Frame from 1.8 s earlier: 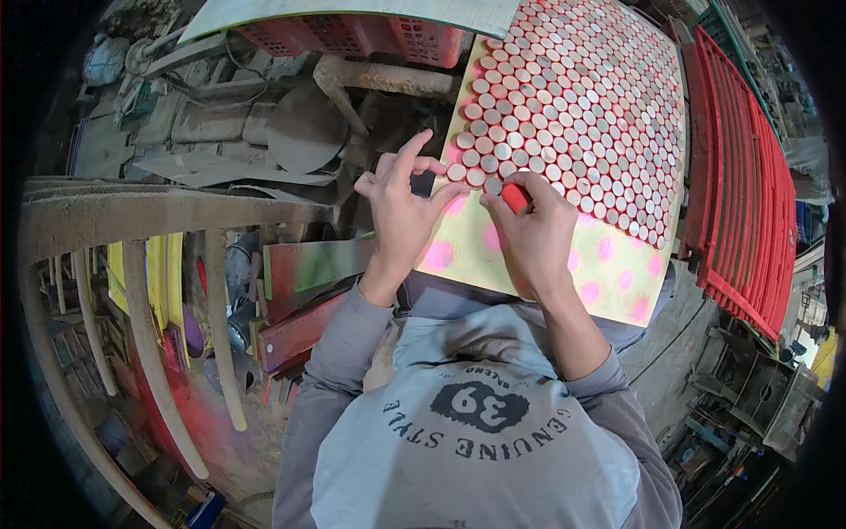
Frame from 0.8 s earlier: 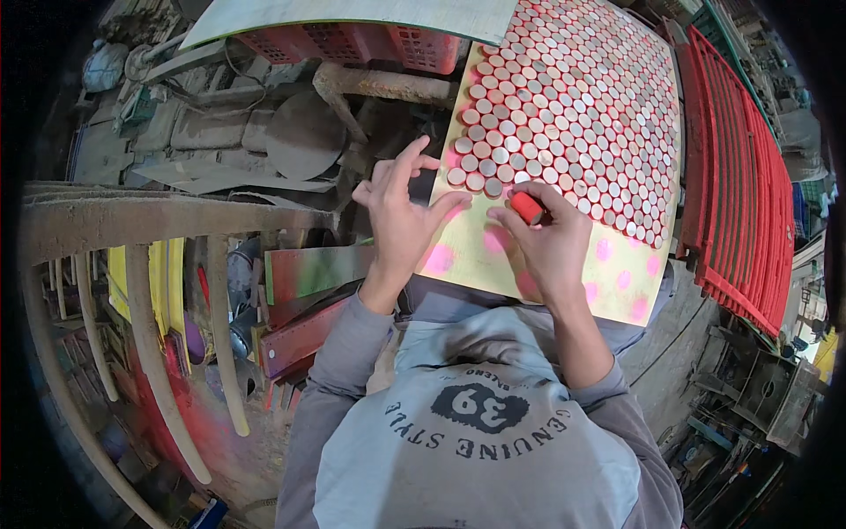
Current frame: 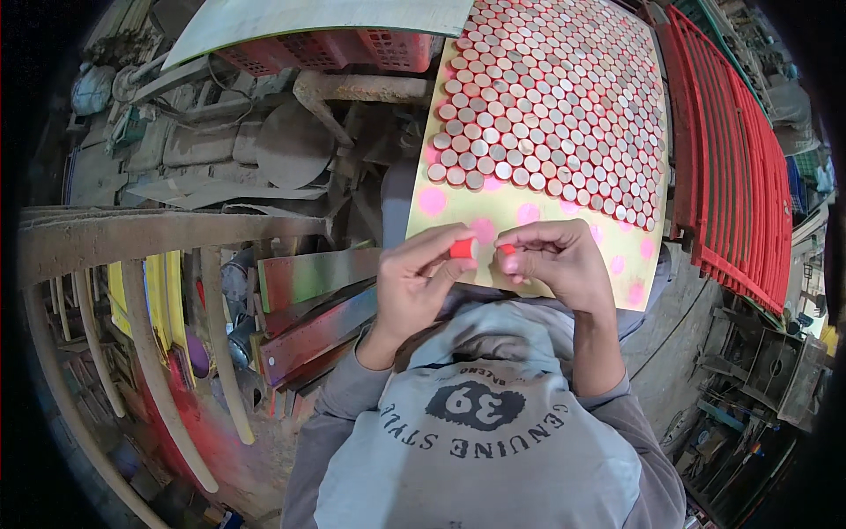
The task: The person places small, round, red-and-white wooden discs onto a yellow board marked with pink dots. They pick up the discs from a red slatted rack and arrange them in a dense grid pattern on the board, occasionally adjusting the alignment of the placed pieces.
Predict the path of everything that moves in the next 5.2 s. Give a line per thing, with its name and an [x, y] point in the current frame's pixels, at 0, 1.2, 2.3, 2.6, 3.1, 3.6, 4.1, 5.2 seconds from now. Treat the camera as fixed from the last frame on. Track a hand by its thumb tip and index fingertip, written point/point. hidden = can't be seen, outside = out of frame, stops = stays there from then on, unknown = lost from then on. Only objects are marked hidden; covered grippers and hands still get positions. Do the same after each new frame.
red-sided wooden disc: [464, 249] [445, 250] [465, 282] [463, 268] [449, 263] [451, 263] [452, 261] hidden
red-sided wooden disc: [506, 253] [493, 184] stops
red-sided wooden disc: hidden hidden [510, 239] [511, 205] [508, 192] stops
left hand: [473, 261]/[470, 229] [455, 267]/[446, 233] [465, 289]/[471, 262] [466, 283]/[468, 251] [453, 276]/[452, 244] [453, 277]/[451, 244] [455, 275]/[453, 243] [445, 202]/[416, 149]
right hand: [499, 262]/[496, 247] [496, 201]/[505, 199] [505, 254]/[512, 226] [503, 221]/[528, 215] [509, 208]/[522, 208] [507, 208]/[522, 208] [500, 207]/[520, 205] [490, 204]/[511, 188]

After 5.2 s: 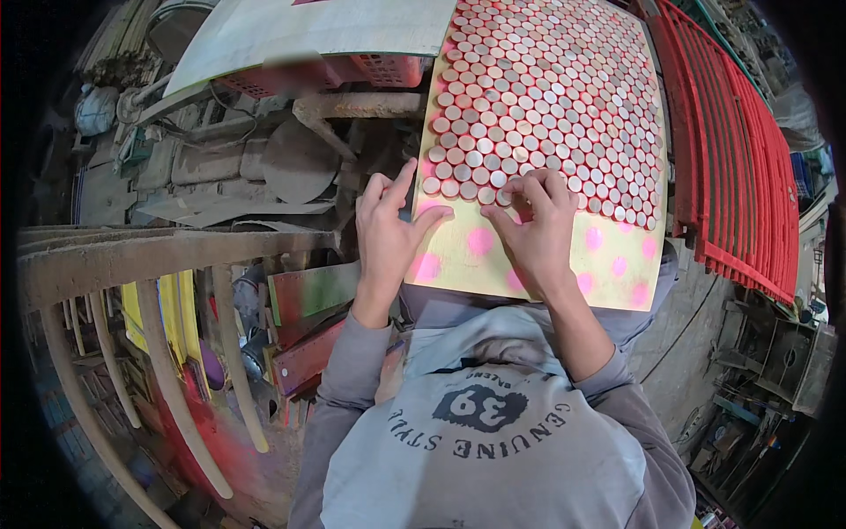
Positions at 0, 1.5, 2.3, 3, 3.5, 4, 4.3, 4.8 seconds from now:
red-sided wooden disc: hidden [535, 211] [521, 203] [520, 202] [518, 202] hidden hidden hidden
left hand: [445, 214]/[414, 163] [423, 223]/[417, 199] [489, 213]/[489, 179] [488, 210]/[487, 175] [497, 218]/[495, 180] [533, 215]/[531, 191] [542, 213]/[535, 187] [542, 212]/[537, 165]
right hand: [489, 213]/[509, 197] [529, 224]/[543, 215] [521, 219]/[536, 217] [518, 218]/[535, 215] [558, 233]/[572, 229] [621, 233]/[657, 213] [619, 228]/[654, 215] [621, 226]/[653, 214]

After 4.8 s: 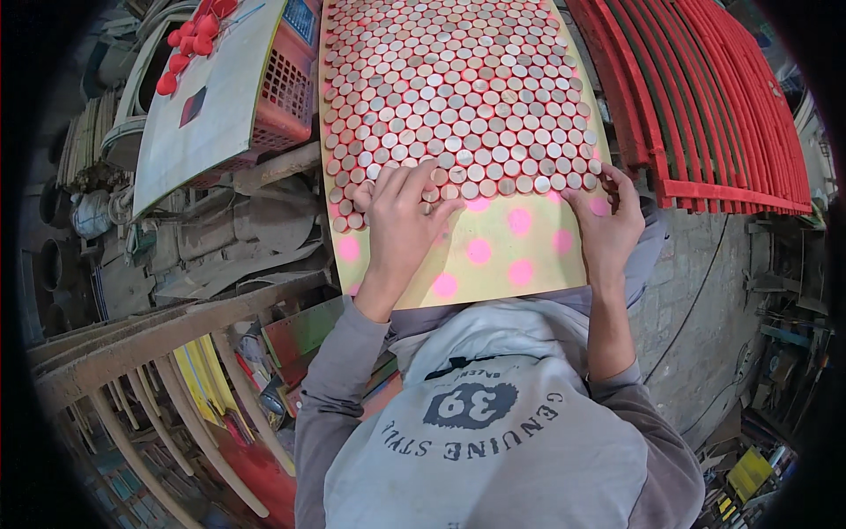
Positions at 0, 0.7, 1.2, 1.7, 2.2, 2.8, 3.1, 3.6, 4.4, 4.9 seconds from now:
left hand: [463, 208]/[437, 166] [477, 210]/[448, 161] [483, 207]/[451, 156] [485, 209]/[452, 156] [486, 210]/[455, 157] [477, 204]/[453, 156] [477, 205]/[455, 160] [477, 203]/[454, 158] [489, 204]/[462, 160] [494, 205]/[467, 156]
right hand: [565, 192]/[600, 167] [562, 195]/[600, 167] [556, 199]/[599, 165] [514, 211]/[558, 155] [508, 201]/[541, 151] [493, 205]/[509, 187] [494, 204]/[510, 186] [489, 207]/[504, 175] [505, 204]/[522, 173] [527, 201]/[547, 174]

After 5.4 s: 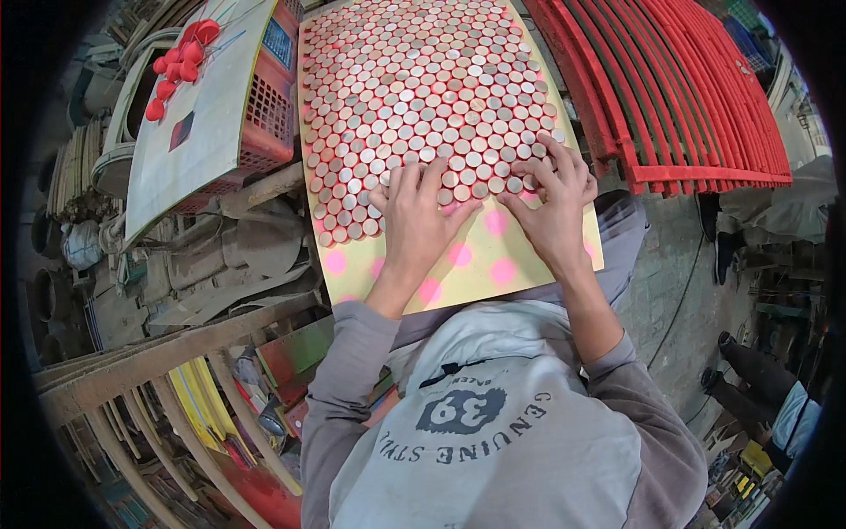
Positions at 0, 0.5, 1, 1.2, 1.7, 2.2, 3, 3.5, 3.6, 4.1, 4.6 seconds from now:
left hand: [477, 208]/[445, 164] [474, 214]/[446, 173] [467, 214]/[443, 179] [468, 214]/[442, 176] [476, 211]/[451, 155] [466, 209]/[445, 151] [482, 206]/[454, 157] [486, 208]/[452, 156] [484, 212]/[448, 155] [453, 212]/[423, 163] [433, 222]/[400, 165]
right hand: [501, 202]/[517, 175] [513, 201]/[527, 187] [526, 200]/[540, 185] [528, 201]/[543, 182] [545, 200]/[571, 165] [560, 190]/[582, 166] [549, 192]/[571, 160] [549, 188]/[569, 161] [550, 188]/[570, 161] [480, 229]/[485, 168] [458, 218]/[449, 153]

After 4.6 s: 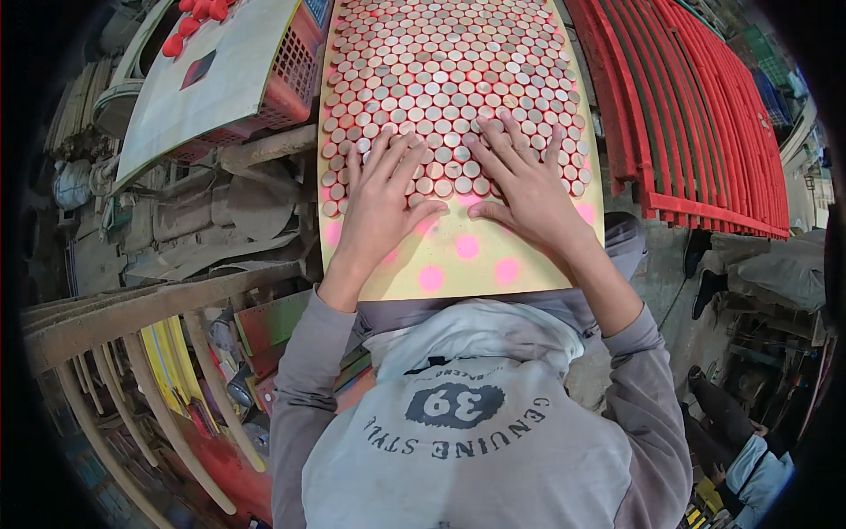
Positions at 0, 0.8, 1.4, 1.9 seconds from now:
left hand: [443, 209]/[421, 146] [453, 202]/[432, 140] [417, 216]/[386, 173] [457, 207]/[436, 147]
right hand: [469, 210]/[473, 144] [465, 205]/[471, 134] [498, 203]/[507, 128] [496, 209]/[506, 128]

